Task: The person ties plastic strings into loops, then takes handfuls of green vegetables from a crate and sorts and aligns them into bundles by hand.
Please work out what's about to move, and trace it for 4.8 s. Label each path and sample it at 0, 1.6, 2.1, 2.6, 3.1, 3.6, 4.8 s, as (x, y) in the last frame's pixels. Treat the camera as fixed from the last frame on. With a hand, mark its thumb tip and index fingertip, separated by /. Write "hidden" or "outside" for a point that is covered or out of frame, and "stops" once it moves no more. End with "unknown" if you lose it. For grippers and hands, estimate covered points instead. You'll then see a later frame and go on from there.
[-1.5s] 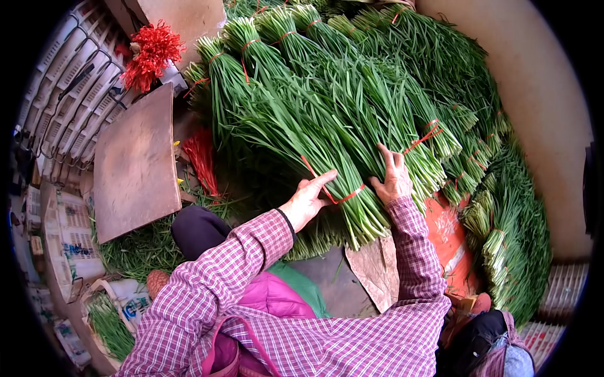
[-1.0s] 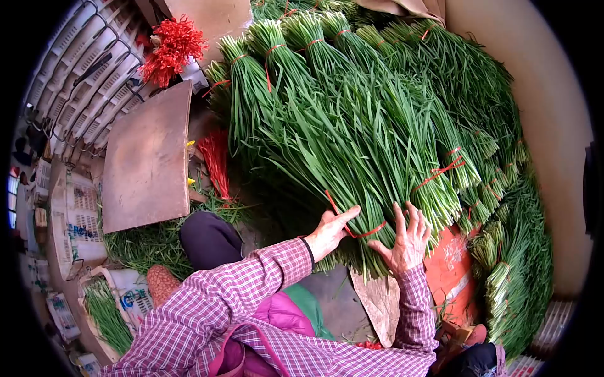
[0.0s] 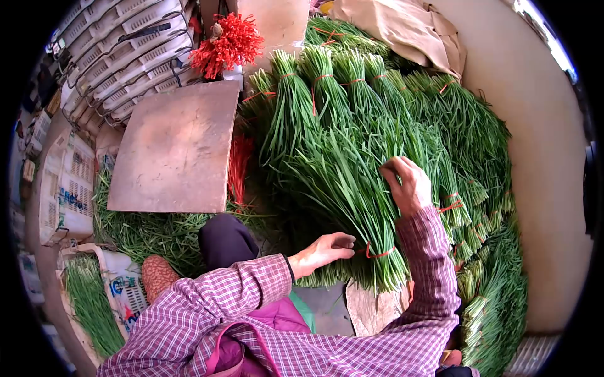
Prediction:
left hand: (352, 253)/(354, 241) (252, 234)/(252, 229) unknown
right hand: (385, 171)/(387, 169) (349, 133)/(356, 134) (348, 135)/(352, 134) (356, 118)/(357, 118) (347, 130)/(350, 126) (342, 129)/(347, 130) (250, 188)/(253, 188)

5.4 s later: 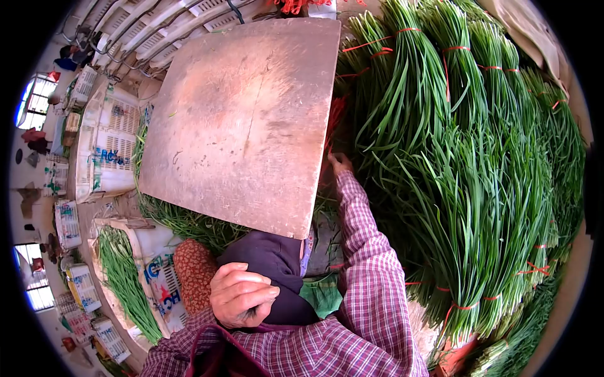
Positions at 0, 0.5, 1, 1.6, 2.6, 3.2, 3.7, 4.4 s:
red plastic string: hidden (343, 167) (310, 127) (205, 311) (228, 232) (239, 219) (231, 251) (191, 338)
red plastic string: hidden (352, 204) (411, 197) (216, 331) (241, 245) (311, 183) (315, 258) (238, 355)
left hand: (272, 294)/(274, 291) (266, 304)/(265, 304) (230, 313)/(226, 313) (165, 332)/(165, 327) (228, 223)/(244, 211) (238, 221)/(254, 220) (247, 231)/(260, 232) (168, 332)/(156, 251)
right hand: (327, 157)/(332, 158) (358, 179)/(355, 179) (404, 249)/(398, 235) (153, 302)/(136, 260) (233, 264)/(231, 250) (322, 172)/(326, 153) (296, 220)/(301, 210) (181, 326)/(187, 310)

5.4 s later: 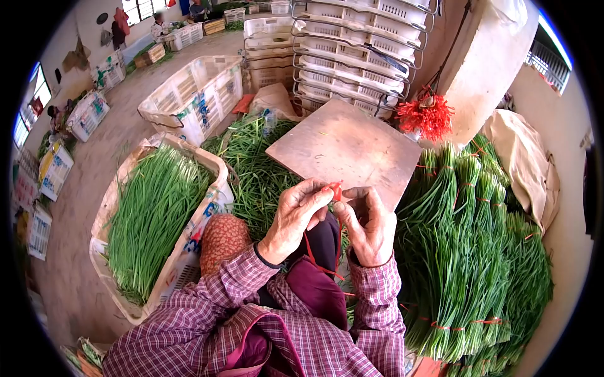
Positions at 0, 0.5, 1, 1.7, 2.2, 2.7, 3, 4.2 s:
red plastic string: (309, 240) (302, 255) (237, 227) (245, 198) (333, 122) hidden hidden (308, 165)
red plastic string: (339, 231) (340, 218) (321, 222) (330, 229) (343, 200) (366, 168) (364, 171) (368, 173)
left hand: (329, 192)/(336, 195) (329, 202)/(329, 200) (214, 176)/(219, 181) (255, 154)/(262, 156) (336, 120)/(335, 120) (359, 141)/(360, 136) (363, 145)/(361, 143) (360, 139)/(356, 140)
right hand: (342, 204)/(351, 198) (344, 192)/(343, 181) (355, 176)/(353, 167) (353, 172)/(351, 168) (372, 157)/(368, 155) (373, 141)/(370, 141) (371, 145)/(367, 147) (373, 143)/(375, 143)

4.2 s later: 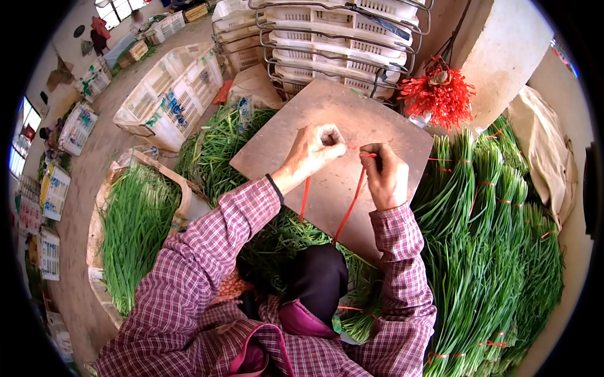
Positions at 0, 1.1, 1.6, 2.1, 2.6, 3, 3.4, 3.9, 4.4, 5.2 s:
red plastic string: (355, 200) (313, 194) (305, 242) (251, 278) (226, 279) (187, 267) (184, 261) (181, 258) (176, 249) (145, 267)
left hand: (343, 147)/(337, 149) (320, 159)/(325, 161) (309, 194)/(319, 185) (261, 245)/(278, 238) (204, 268)/(213, 272) (174, 262)/(177, 260) (173, 255)/(176, 253) (178, 264)/(186, 258) (173, 257)/(181, 250) (188, 266)/(180, 262)
right hand: (362, 155)/(366, 153) (348, 179)/(352, 168) (325, 194)/(331, 181) (282, 228)/(286, 217) (252, 234)/(270, 203) (199, 272)/(199, 260) (195, 275)/(195, 272) (187, 263)/(183, 239) (190, 265)/(194, 260) (188, 268)/(184, 265)

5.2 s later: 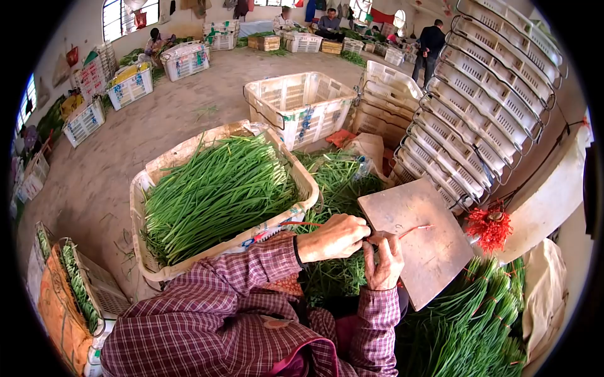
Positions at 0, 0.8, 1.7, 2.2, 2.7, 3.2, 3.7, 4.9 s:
red plastic string: (311, 224) (369, 242) (355, 242) (370, 227) (364, 231) (359, 231) (367, 245) (361, 260)
left hand: (361, 244)/(360, 238) (364, 245)/(365, 243) (366, 251)/(365, 243) (360, 238)/(365, 222) (364, 247)/(361, 240) (353, 243)/(347, 238) (365, 251)/(367, 236) (368, 255)/(368, 257)
right hand: (368, 244)/(373, 240) (376, 246)/(377, 244) (371, 254)/(367, 255) (380, 249)/(371, 248) (372, 245)/(367, 247) (366, 248)/(364, 248) (372, 256)/(373, 254) (373, 263)/(385, 245)

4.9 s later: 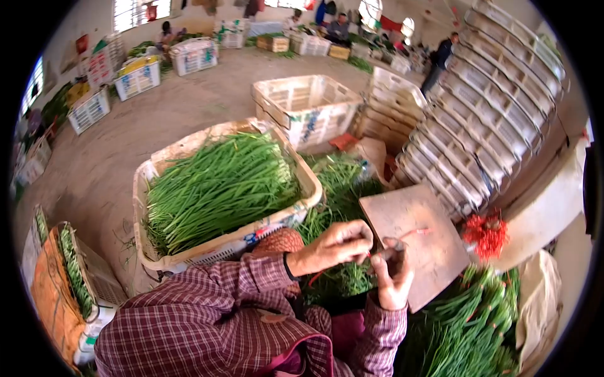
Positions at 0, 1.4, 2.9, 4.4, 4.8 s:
red plastic string: (363, 253) (384, 260) hidden hidden hidden
left hand: (371, 248)/(371, 250) (374, 261)/(375, 260) (236, 215)/(238, 213) (144, 236)/(131, 233) (145, 237)/(130, 232)
right hand: (375, 257)/(387, 240) (390, 268)/(393, 269) (413, 310)/(416, 313) (200, 249)/(175, 227) (203, 241)/(187, 226)

